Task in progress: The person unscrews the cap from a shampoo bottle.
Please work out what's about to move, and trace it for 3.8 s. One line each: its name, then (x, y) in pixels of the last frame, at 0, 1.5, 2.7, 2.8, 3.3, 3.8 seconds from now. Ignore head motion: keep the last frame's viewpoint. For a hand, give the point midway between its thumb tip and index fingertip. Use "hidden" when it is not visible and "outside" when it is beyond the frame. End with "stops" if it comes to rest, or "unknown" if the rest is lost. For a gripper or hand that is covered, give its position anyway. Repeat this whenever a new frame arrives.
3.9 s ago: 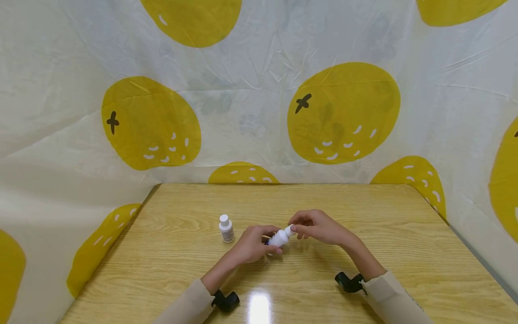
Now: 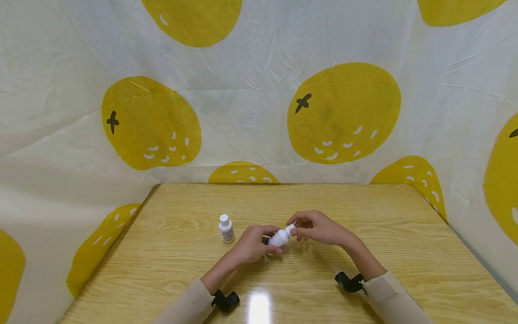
white bottle cap: (291, 229) (290, 229) (298, 224) (300, 221) (313, 211) (318, 209)
right hand: (295, 231) (296, 232) (302, 226) (304, 224) (318, 213) (322, 211)

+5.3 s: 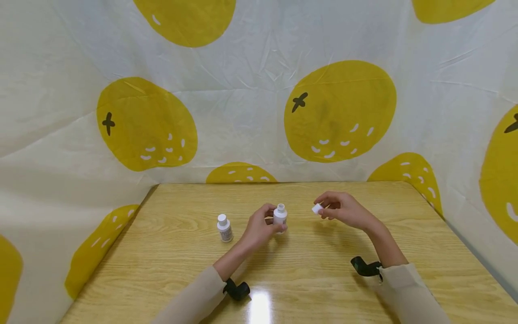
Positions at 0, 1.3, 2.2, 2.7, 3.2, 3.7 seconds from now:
small white shampoo bottle: (280, 219) (284, 193) stops
left hand: (289, 218) (291, 191) (292, 193) (288, 196) (284, 205) (273, 224)
right hand: (323, 209) (322, 211) (323, 211) (323, 211) (321, 208) (313, 204)

